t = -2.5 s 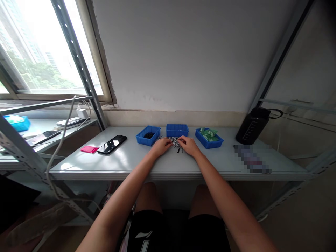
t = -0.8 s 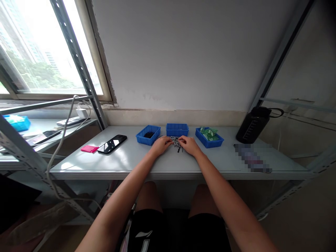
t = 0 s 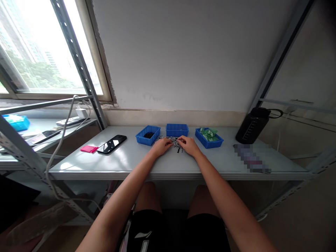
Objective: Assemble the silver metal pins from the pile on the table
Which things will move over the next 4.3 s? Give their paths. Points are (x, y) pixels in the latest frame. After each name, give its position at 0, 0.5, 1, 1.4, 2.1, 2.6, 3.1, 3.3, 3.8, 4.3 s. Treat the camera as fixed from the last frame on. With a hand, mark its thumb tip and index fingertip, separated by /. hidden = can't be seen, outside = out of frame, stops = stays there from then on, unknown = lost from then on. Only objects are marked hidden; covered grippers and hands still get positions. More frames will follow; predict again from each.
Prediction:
left hand: (173, 144)/(172, 145) (173, 140)/(173, 142) (173, 142)/(173, 142) (173, 144)/(174, 144) (174, 141)/(176, 141) (175, 141)/(175, 139) (172, 139)/(172, 140) stops
right hand: (178, 141)/(177, 142) (178, 143)/(176, 144) (179, 141)/(177, 142) (178, 141)/(177, 142) (175, 144)/(174, 143) (176, 143)/(175, 145) (178, 142)/(178, 143) (179, 138)/(179, 138) (180, 137)/(178, 138) (179, 130)/(178, 132)

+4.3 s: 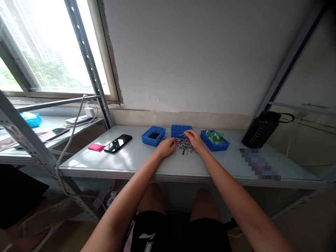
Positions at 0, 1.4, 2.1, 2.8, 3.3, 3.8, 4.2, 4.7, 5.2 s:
right hand: (185, 131)/(183, 133) (190, 137)/(188, 137) (190, 137)/(188, 138) (190, 137)/(188, 138) (189, 138)/(187, 139) (189, 138)/(187, 139) (186, 140)/(184, 139) (185, 139)/(183, 141) (183, 139)/(181, 140)

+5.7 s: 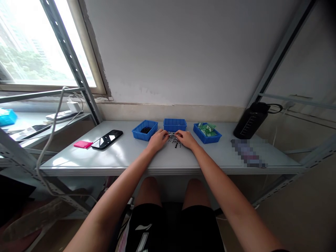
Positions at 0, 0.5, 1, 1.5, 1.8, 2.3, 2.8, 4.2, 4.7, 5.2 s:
left hand: (169, 135)/(169, 136) (169, 135)/(170, 136) (168, 140)/(169, 141) (171, 135)/(171, 136) (172, 136)/(172, 136) (170, 137)/(170, 137) (169, 135)/(169, 136) (166, 135)/(168, 135) (167, 139)/(169, 138) (171, 142)/(170, 142)
right hand: (175, 135)/(174, 136) (175, 136)/(174, 138) (175, 134)/(174, 136) (174, 137)/(172, 138) (173, 137)/(170, 137) (173, 135)/(172, 136) (175, 134)/(173, 135) (179, 134)/(175, 133) (183, 132)/(181, 125) (184, 130)/(181, 130)

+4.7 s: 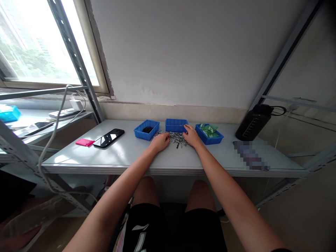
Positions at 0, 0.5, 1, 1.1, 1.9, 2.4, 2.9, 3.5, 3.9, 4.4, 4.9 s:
left hand: (168, 139)/(170, 139) (173, 142)/(172, 142) (175, 143)/(175, 142) (175, 142)/(174, 143) (171, 135)/(171, 136) stops
right hand: (184, 132)/(182, 126) (186, 131)/(183, 130) (184, 133)/(181, 132) (184, 133)/(181, 133) (180, 134)/(177, 132) (177, 133)/(176, 135) stops

